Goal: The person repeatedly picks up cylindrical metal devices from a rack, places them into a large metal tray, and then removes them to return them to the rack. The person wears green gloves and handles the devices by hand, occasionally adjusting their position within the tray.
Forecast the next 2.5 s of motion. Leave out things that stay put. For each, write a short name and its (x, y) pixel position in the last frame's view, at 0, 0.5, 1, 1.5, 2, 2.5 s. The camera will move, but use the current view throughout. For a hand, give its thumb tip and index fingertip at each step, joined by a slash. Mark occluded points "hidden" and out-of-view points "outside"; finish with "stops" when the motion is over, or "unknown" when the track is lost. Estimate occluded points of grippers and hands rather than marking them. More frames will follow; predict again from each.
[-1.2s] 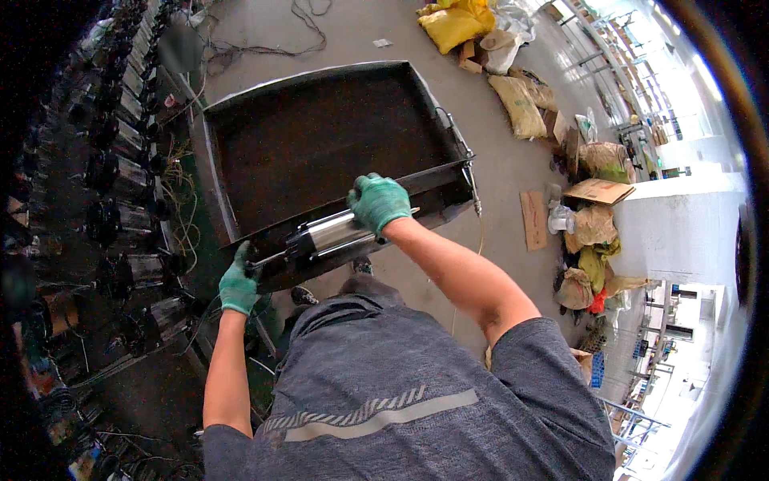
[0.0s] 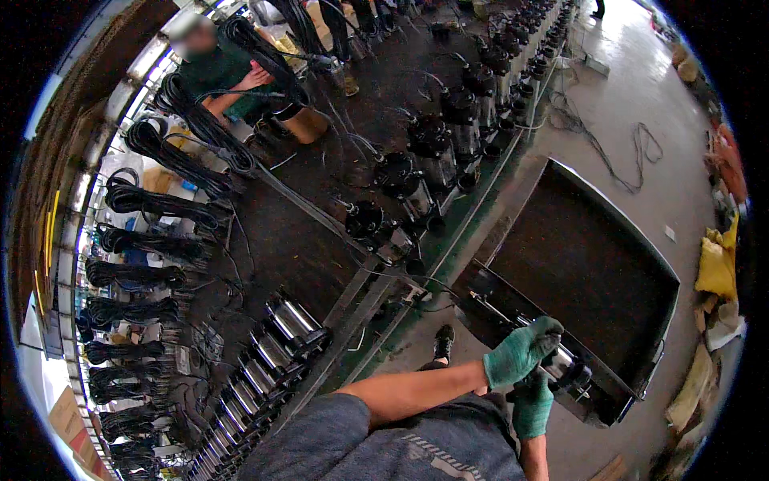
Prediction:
cylindrical metal device with shaft: (560, 364) (539, 352) (543, 354) (541, 358) (540, 351) (549, 365)
left hand: (553, 343)/(560, 323) (474, 283)/(471, 288) (484, 299)/(478, 303) (484, 297)/(477, 303) (471, 282)/(466, 289) (585, 322)/(590, 328)
right hand: (519, 381)/(525, 369) (566, 361)/(570, 351) (573, 358)/(576, 356) (575, 355)/(577, 356) (568, 356)/(577, 348) (540, 385)/(549, 374)

